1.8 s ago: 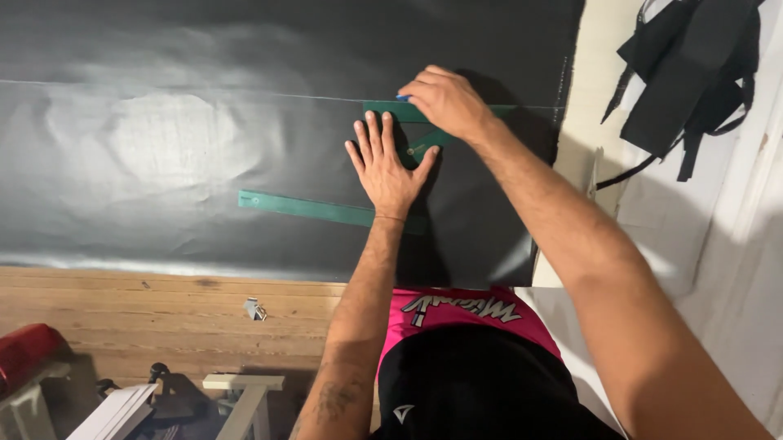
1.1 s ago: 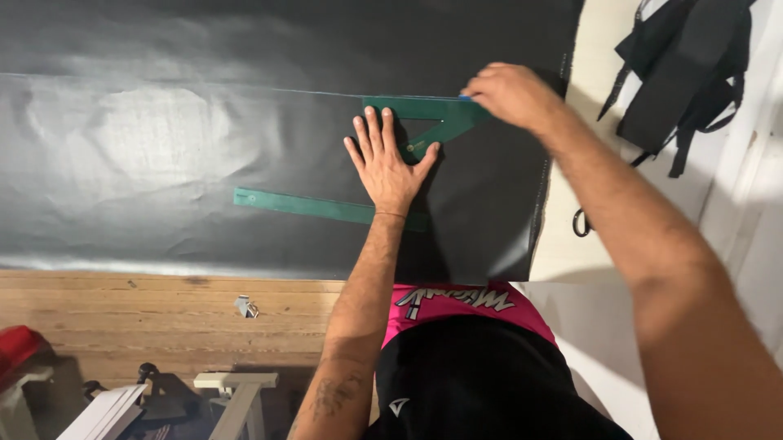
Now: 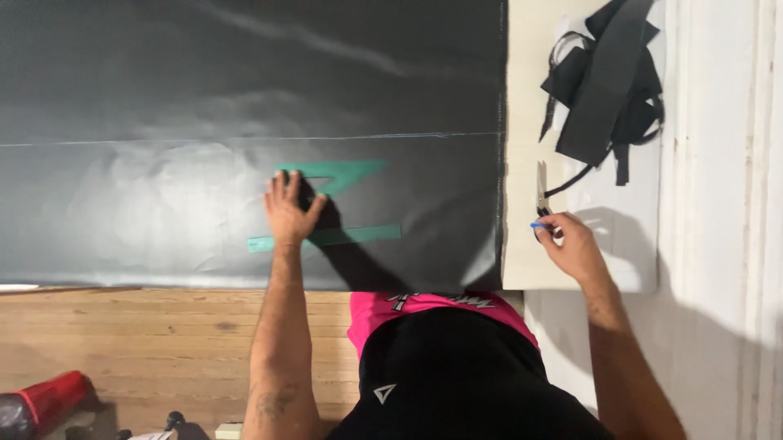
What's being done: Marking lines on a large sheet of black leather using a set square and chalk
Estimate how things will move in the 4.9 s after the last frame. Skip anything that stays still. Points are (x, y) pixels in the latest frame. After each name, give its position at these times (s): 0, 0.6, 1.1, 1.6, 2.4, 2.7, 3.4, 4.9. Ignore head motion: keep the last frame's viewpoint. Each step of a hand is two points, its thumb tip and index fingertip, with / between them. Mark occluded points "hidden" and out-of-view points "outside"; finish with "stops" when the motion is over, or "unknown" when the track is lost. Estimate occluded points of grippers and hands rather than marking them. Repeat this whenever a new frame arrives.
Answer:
green triangular set square: (321, 178) (362, 204) (362, 204) (362, 204) (364, 196) (405, 195) (192, 186) (30, 250)
blue tailor's chalk: (537, 225) (451, 146) (462, 144) (269, 222) (374, 225) (413, 231) (189, 226) outside
left hand: (326, 199)/(297, 173) (309, 250)/(282, 226) (212, 259)/(188, 240) (258, 258)/(242, 233) (318, 283)/(296, 254) (279, 292)/(254, 267) (171, 365)/(158, 331) outside
right hand: (540, 234)/(538, 222) (439, 149)/(454, 137) (453, 144)/(467, 131) (273, 222)/(271, 209) (377, 228)/(378, 217) (408, 234)/(414, 229) (188, 231)/(188, 209) outside/(1, 271)

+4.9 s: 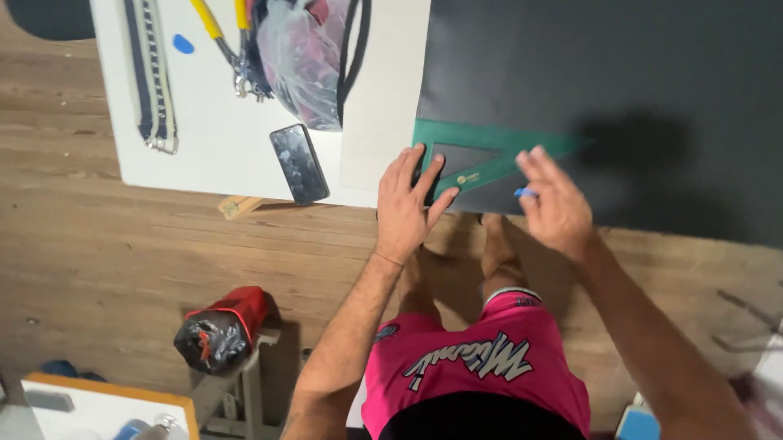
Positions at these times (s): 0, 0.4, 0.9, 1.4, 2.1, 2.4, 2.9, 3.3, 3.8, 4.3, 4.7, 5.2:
green triangular set square: (471, 153) (470, 152) (470, 151) (469, 149) (470, 150) (468, 151) (470, 149) (466, 149) (467, 150) (465, 149) (459, 152) (475, 43)
blue tailor's chalk: (524, 192) (526, 178) (528, 176) (531, 170) (519, 112) (513, 117) (515, 118) (513, 118) (542, 85) (539, 105) (529, 130) (537, 148)
left hand: (457, 190)/(440, 158) (452, 195)/(435, 151) (455, 189)/(436, 139) (474, 181)/(469, 141) (472, 178)/(466, 141) (469, 179)/(464, 142) (469, 179)/(467, 140) (469, 179)/(468, 138) (468, 180)/(467, 139) (468, 180)/(467, 139) (453, 174)/(463, 138) (495, 117)/(506, 39)
right hand: (520, 191)/(524, 187) (522, 181)/(528, 177) (522, 179)/(529, 174) (526, 170)/(529, 170) (512, 116)/(511, 106) (509, 120)/(508, 112) (512, 125)/(510, 112) (509, 126)/(509, 114) (535, 90)/(539, 76) (538, 109)/(543, 96) (527, 139)/(530, 125) (544, 152)/(546, 142)

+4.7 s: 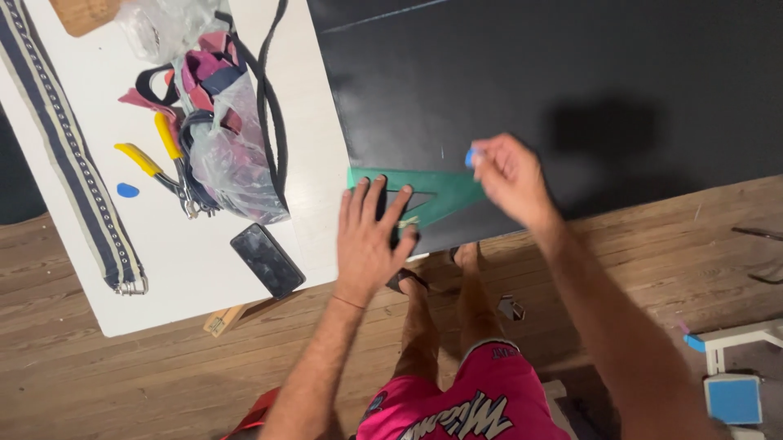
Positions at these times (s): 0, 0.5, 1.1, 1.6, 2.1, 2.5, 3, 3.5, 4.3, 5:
green triangular set square: (414, 199) (392, 100) (393, 80) (391, 78) (393, 77) (391, 78) (386, 82) (385, 87) (386, 84) (390, 99)
blue tailor's chalk: (471, 156) (484, 171) (504, 154) (501, 154) (495, 70) (483, 61) (418, 5) (417, 14) (452, 203) (483, 228)
left hand: (414, 222)/(410, 187) (431, 158)/(414, 89) (430, 135)/(412, 67) (429, 133)/(411, 65) (429, 134)/(412, 66) (428, 134)/(411, 65) (425, 137)/(407, 69) (425, 141)/(407, 73) (425, 137)/(406, 68) (418, 322)/(354, 254)
right hand: (472, 165)/(471, 152) (492, 173)/(490, 163) (507, 155)/(508, 148) (506, 155)/(506, 148) (494, 78)/(504, 56) (482, 66)/(485, 61) (417, 4)/outside (418, 13)/(425, 19) (453, 208)/(446, 196) (494, 229)/(488, 220)

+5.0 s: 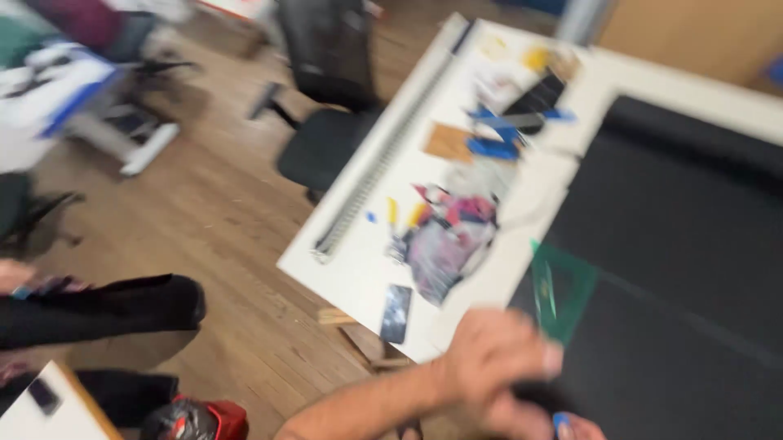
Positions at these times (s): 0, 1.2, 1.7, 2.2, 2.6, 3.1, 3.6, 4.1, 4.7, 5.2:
green triangular set square: (562, 286) (562, 286) (562, 286) (562, 286) (562, 286) (558, 309) (560, 317) (561, 319) (561, 318) (573, 351)
blue tailor's chalk: (560, 420) hidden (544, 434) outside outside (597, 396) (579, 351) (578, 348) outside outside
left hand: (546, 389)/(545, 331) (416, 422)/(433, 415) outside/(437, 408) outside (533, 399)/(533, 362) (552, 383)/(562, 355) (550, 394)/(559, 357) (553, 392)/(560, 357) (553, 391)/(558, 356) outside/(590, 398)

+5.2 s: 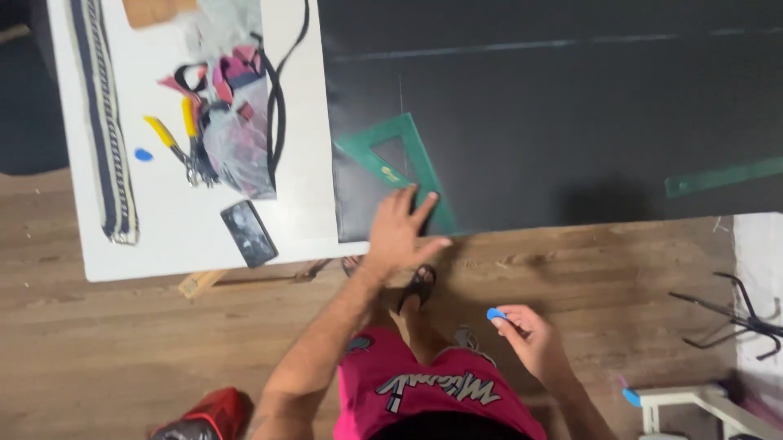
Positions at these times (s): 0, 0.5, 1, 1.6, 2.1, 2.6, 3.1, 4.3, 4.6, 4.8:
green triangular set square: (400, 164) (497, 130) (459, 70) (451, 76) (453, 77) (457, 77) (456, 78) (456, 83) (447, 86) (454, 87)
blue tailor's chalk: (495, 314) (563, 174) (524, 84) (519, 88) (522, 86) (524, 51) (487, 53) (492, 62) (485, 136) (491, 145)
left hand: (449, 239)/(437, 193) (481, 158)/(486, 130) (451, 115)/(446, 84) (444, 112)/(437, 81) (443, 118)/(439, 78) (450, 117)/(438, 77) (454, 115)/(439, 78) (450, 119)/(437, 80) (477, 120)/(456, 71) (475, 134)/(466, 72)
right hand: (495, 320)/(496, 307) (562, 175)/(570, 179) (521, 86)/(529, 90) (517, 89)/(524, 92) (519, 87)/(525, 89) (522, 57)/(528, 42) (486, 57)/(484, 49) (494, 60)/(491, 54) (495, 133)/(489, 129) (496, 147)/(493, 139)

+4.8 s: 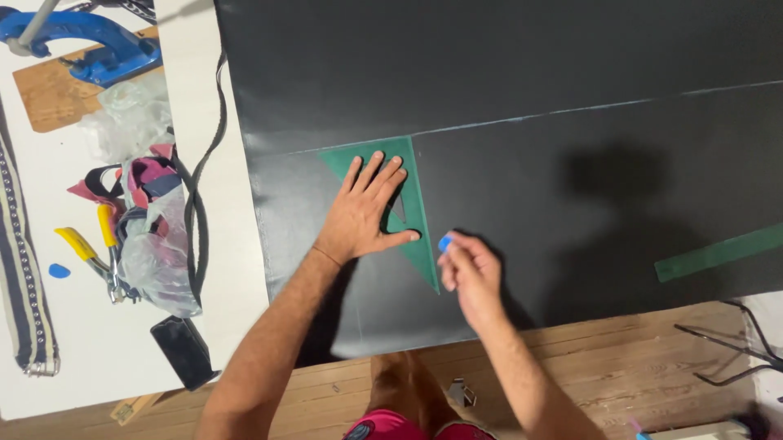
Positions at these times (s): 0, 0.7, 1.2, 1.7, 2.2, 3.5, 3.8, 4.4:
green triangular set square: (389, 194) (389, 190) (387, 189) (386, 187) (391, 210) (393, 228) (397, 230) (496, 215)
blue tailor's chalk: (445, 243) (427, 133) (419, 132) (425, 182) (490, 327) (438, 289) outside (548, 255)
left hand: (422, 240)/(404, 171) (420, 234)/(409, 165) (418, 234)/(407, 165) (419, 234)/(409, 163) (422, 259)/(415, 187) (425, 281)/(416, 207) (428, 281)/(419, 209) (534, 242)/(501, 184)
right hand: (451, 246)/(448, 235) (428, 137)/(429, 128) (419, 133)/(419, 130) (427, 187)/(433, 191) (494, 335)/(489, 326) (439, 299)/(451, 309) outside (549, 266)/(555, 263)

